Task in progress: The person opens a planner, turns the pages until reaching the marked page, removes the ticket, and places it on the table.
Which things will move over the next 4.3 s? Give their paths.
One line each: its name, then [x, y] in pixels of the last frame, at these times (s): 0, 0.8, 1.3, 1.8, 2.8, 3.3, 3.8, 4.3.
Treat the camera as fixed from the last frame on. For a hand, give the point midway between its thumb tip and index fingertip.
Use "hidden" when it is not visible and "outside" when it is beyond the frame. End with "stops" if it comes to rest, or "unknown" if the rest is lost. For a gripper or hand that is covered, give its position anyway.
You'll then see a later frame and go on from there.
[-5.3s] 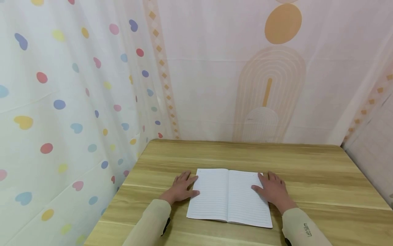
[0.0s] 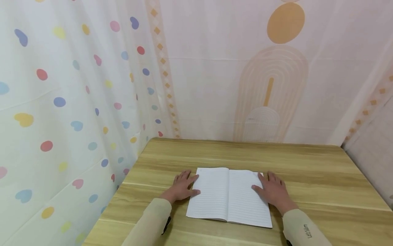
right hand: [246, 179] [208, 180] [238, 180] [244, 180] [249, 178] [247, 178] [245, 178] unknown

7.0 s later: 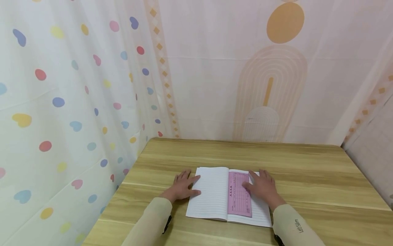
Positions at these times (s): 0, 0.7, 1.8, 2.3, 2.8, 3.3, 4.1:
lined notebook with pale green cover: [228, 195] [228, 195] [228, 195] [228, 195] [229, 194] [231, 194] [248, 197]
pink paper ticket: [239, 194] [244, 194] [290, 189] stops
right hand: [236, 176] [235, 181] [286, 176] [256, 180] [253, 186] [253, 186] [274, 178]

